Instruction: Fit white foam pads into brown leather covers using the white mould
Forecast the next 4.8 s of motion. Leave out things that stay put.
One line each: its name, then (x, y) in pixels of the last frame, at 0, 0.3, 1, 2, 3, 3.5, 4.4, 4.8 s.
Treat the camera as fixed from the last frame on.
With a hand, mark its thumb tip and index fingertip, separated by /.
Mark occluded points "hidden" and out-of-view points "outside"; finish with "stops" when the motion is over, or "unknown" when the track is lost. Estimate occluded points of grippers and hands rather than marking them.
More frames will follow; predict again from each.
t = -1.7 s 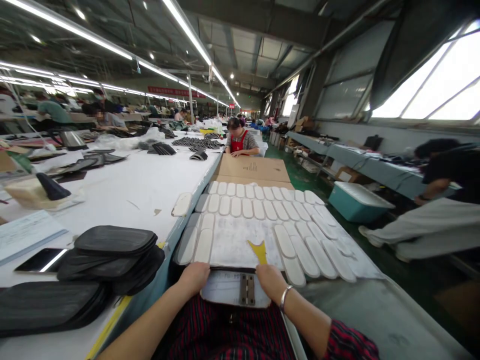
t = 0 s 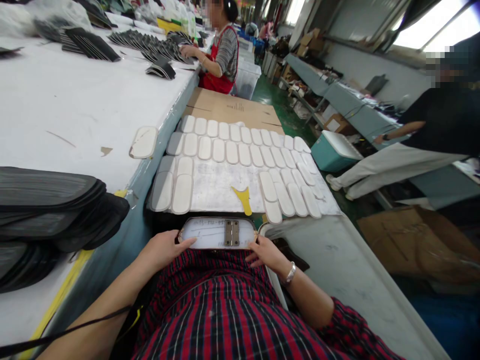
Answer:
left hand: (193, 238)/(180, 244) (180, 233)/(179, 242) (179, 234)/(182, 237) (186, 229)/(181, 239) (180, 231)/(178, 240) (180, 232)/(179, 240) (185, 223)/(180, 233) (184, 226)/(181, 237)
right hand: (247, 243)/(246, 242) (253, 236)/(253, 244) (254, 234)/(252, 246) (254, 226)/(257, 238) (254, 232)/(257, 240) (253, 232)/(258, 242) (254, 230)/(256, 241) (256, 226)/(253, 240)

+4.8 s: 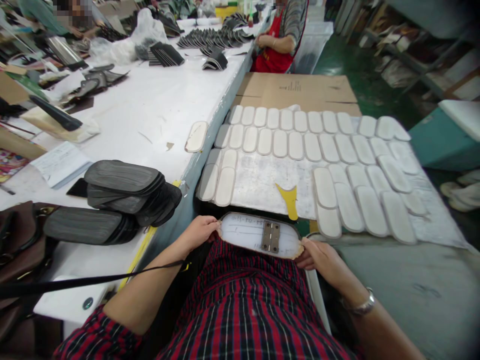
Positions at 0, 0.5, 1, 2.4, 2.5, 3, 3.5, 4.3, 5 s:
left hand: (222, 223)/(219, 232) (221, 223)/(218, 230) (222, 225)/(216, 233) (218, 225)/(218, 230) (217, 226)/(218, 230) (215, 228)/(218, 230) (230, 216)/(232, 216) (232, 222)/(241, 217) (249, 219)/(249, 222)
right hand: (303, 239)/(297, 254) (306, 240)/(300, 253) (299, 246)/(302, 256) (299, 235)/(300, 254) (299, 235)/(300, 253) (299, 237)/(301, 254) (293, 232)/(290, 228) (287, 230)/(283, 226) (279, 225)/(283, 235)

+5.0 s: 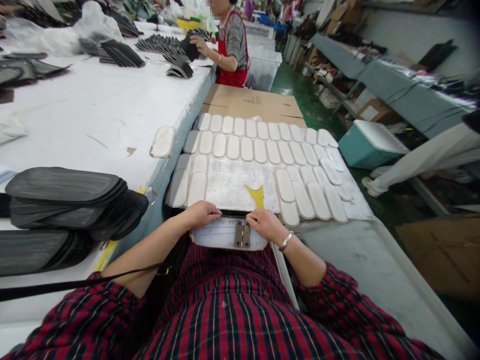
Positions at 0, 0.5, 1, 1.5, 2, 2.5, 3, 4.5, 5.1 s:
white oval foam pad: (285, 185) (285, 185) (285, 185) (285, 185) (257, 164) (250, 163) (238, 185) (233, 193) (211, 165)
white oval foam pad: (289, 212) (289, 212) (289, 212) (287, 209) (269, 198) (281, 193) (282, 200) (274, 208) (294, 189)
left hand: (221, 216)/(222, 220) (218, 247)/(217, 238) (215, 244)/(218, 235) (205, 213)/(205, 201) (228, 180)/(220, 168) (226, 144)/(227, 120) (247, 175)/(242, 167) (241, 186)/(234, 179) (216, 149)/(209, 157)
right hand: (248, 218)/(252, 227) (247, 247)/(249, 240) (248, 239)/(249, 233) (292, 211)/(295, 215) (277, 203)/(271, 202) (293, 196)/(286, 195) (297, 195)/(286, 195) (286, 205)/(280, 202) (305, 199)/(301, 198)

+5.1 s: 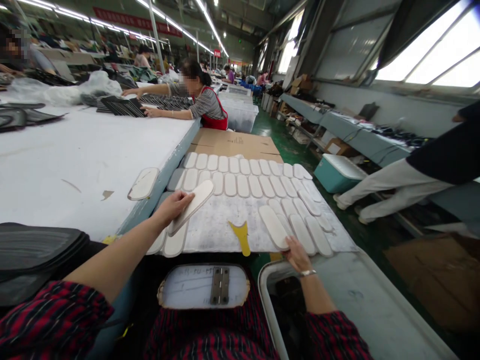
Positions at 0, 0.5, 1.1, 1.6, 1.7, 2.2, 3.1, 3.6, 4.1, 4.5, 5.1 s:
white hinged mould with brown leather cover: (204, 286) (204, 286) (204, 286) (204, 286) (204, 306) (207, 308) (208, 307) (209, 309) (208, 309) (205, 310) (205, 286)
white oval foam pad: (191, 206) (184, 209) (220, 241) (224, 281) (214, 289) (206, 287) (204, 287) (205, 289) (204, 287) (203, 288) (206, 281)
white oval foam pad: (275, 227) (262, 232) stops
left hand: (193, 196)/(188, 201) (190, 196)/(186, 203) (227, 237)/(221, 219) (117, 245)/(137, 239) (132, 267)/(153, 260) (176, 293)/(172, 274) (174, 296)/(169, 275) (175, 299)/(170, 276) (173, 297)/(170, 275) (172, 298)/(161, 272) (214, 327)/(224, 286)
right hand: (286, 238)/(283, 236) (268, 245)/(264, 233) (224, 270)/(231, 219) (243, 311)/(240, 262) (234, 315)/(230, 269) (220, 311)/(219, 269) (217, 309)/(215, 270) (220, 309)/(217, 270) (218, 309)/(215, 270) (217, 311)/(213, 271) (242, 276)/(235, 245)

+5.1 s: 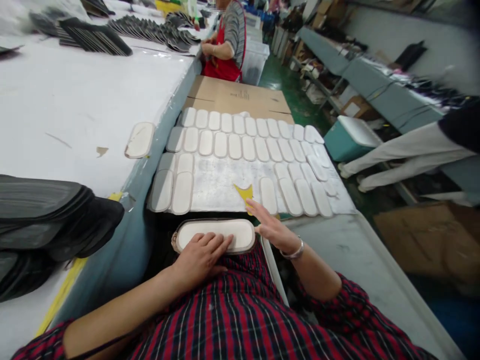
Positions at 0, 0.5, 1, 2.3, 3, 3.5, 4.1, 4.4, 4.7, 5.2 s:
left hand: (225, 269)/(233, 238) (226, 261)/(242, 242) (227, 260)/(242, 242) (229, 264)/(242, 242) (226, 264)/(242, 240) (226, 257)/(241, 245) (226, 257)/(241, 247) (225, 269)/(242, 244) (224, 271)/(241, 242) (210, 259)/(212, 226)
right hand: (254, 229)/(245, 203) (277, 215)/(271, 205) (250, 228)/(251, 227) (255, 233)/(258, 236) (252, 242)/(259, 252) (255, 244)/(258, 251) (256, 240)/(261, 246) (259, 238)/(259, 242) (253, 236)/(257, 240) (247, 237)/(257, 244)

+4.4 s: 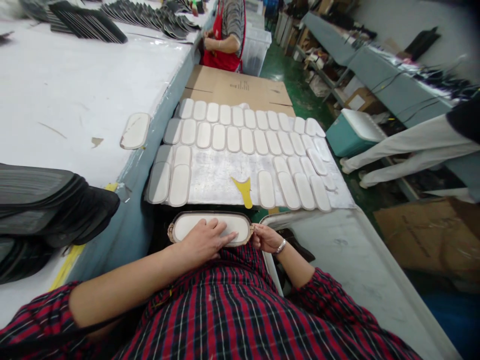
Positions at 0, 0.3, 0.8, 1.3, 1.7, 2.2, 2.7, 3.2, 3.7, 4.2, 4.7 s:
left hand: (219, 258)/(237, 235) (218, 260)/(235, 233) (203, 247)/(206, 215) (172, 223)/(171, 228) (177, 223)/(171, 225) (211, 220)/(218, 207) (216, 222)/(226, 218) (219, 224)/(222, 223) (196, 222)/(208, 210) (197, 225)/(208, 213) (193, 232)/(200, 218)
right hand: (254, 229)/(254, 233) (248, 227)/(252, 231) (242, 228)/(252, 235) (245, 227)/(253, 235) (243, 227)/(253, 234) (238, 217)/(234, 211) (240, 220)/(231, 216) (235, 230)/(227, 216) (222, 201)/(215, 215) (207, 214)/(207, 223) (200, 213)/(196, 215)

